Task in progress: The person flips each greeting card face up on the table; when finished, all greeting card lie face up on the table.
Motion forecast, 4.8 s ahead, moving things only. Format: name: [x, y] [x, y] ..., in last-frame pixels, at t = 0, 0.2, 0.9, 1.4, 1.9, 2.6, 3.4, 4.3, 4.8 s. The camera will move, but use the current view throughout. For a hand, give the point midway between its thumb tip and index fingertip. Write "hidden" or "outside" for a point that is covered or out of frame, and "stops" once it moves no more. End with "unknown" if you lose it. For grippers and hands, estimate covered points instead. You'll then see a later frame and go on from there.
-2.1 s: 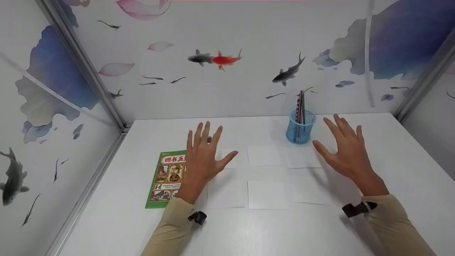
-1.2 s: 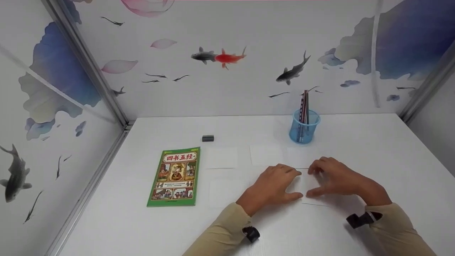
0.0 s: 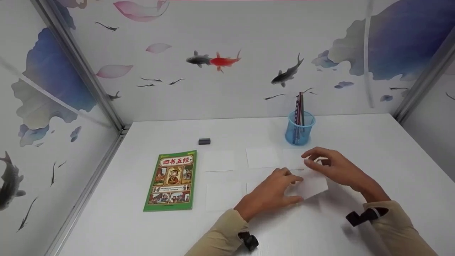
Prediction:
pink carnation greeting card: [308, 185] [309, 185] [300, 177] [303, 184] [310, 190] [311, 187] hidden [311, 186] [311, 186]
calligraphy card reading 桃李满天下: [267, 197] [267, 197] [267, 197] [267, 197] [267, 197] [267, 197] [265, 194] [263, 180] [261, 172]
left hand: [306, 191] [313, 188] [291, 169] [297, 176] [303, 193] [286, 194] [265, 194] [262, 173] [255, 168]
right hand: [305, 162] [302, 162] [304, 167] [302, 171] [308, 181] [310, 178] [275, 189] [266, 168] [272, 166]

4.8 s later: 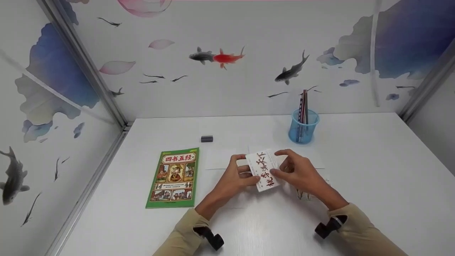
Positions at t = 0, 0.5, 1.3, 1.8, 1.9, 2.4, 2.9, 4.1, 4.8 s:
calligraphy card reading 桃李满天下: [264, 171] [262, 183] [269, 183] [270, 183] stops
plum blossom greeting card: [226, 194] [226, 194] [226, 194] [226, 194] [226, 194] [226, 194] [226, 194] [226, 192] [227, 175]
left hand: [258, 167] [264, 169] [262, 183] [262, 184] [258, 182] [235, 187] [231, 193] [226, 193] [233, 171]
right hand: [275, 164] [266, 171] [275, 182] [275, 182] [273, 181] [243, 190] [240, 194] [237, 194] [233, 163]

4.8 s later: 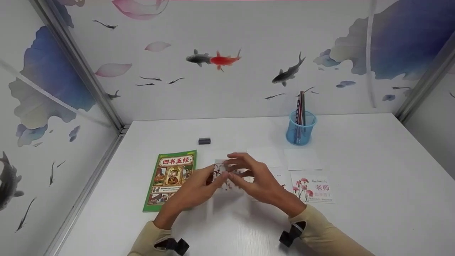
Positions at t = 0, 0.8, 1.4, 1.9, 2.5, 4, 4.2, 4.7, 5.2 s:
plum blossom greeting card: [225, 178] [226, 162] [223, 179] [224, 188] stops
left hand: [231, 174] [224, 165] [222, 167] [224, 186] [225, 186] [293, 163] [296, 164] [299, 146] [298, 153]
right hand: [231, 166] [242, 167] [230, 186] [234, 196] [234, 190] [308, 159] [310, 154] [308, 139] [300, 149]

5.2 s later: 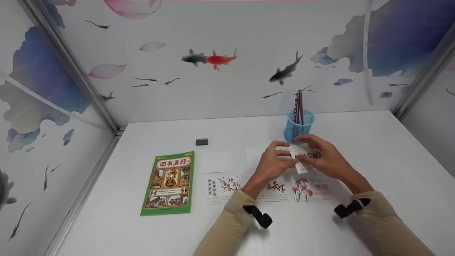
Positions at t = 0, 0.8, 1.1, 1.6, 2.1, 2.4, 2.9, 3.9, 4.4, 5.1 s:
calligraphy card reading 老师您辛苦了: [305, 158] [301, 158] [296, 164] [297, 151] [304, 152] [303, 155] [302, 158] stops
left hand: [297, 152] [291, 147] [293, 147] [288, 150] [300, 162] [308, 180] [308, 176] [254, 160] [256, 157] [255, 147]
right hand: [299, 149] [305, 143] [302, 147] [310, 147] [318, 154] [318, 153] [313, 155] [276, 153] [274, 149] [263, 151]

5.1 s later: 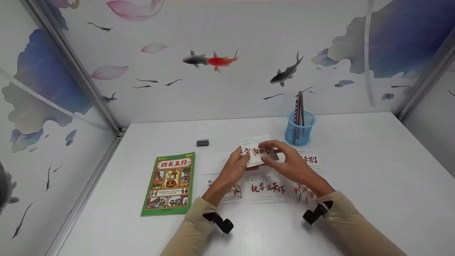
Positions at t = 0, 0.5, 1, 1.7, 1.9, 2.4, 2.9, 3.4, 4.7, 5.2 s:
calligraphy card reading 师恩难忘: [257, 151] [261, 148] [261, 152] [261, 145] [260, 145] [261, 153] [263, 159] stops
left hand: [255, 148] [260, 152] [252, 145] [249, 147] [250, 149] [250, 154] [251, 161] [254, 166] [218, 162] [220, 163]
right hand: [263, 153] [269, 148] [272, 143] [274, 144] [274, 146] [276, 154] [276, 161] [275, 163] [228, 160] [230, 160]

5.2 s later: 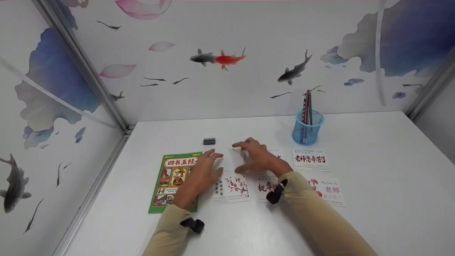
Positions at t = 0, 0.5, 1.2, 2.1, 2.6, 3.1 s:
left hand: [227, 162] [229, 158] [224, 152] [225, 149] [223, 148] [223, 156]
right hand: [237, 159] [240, 148] [236, 147] [238, 146] [240, 147] [240, 154]

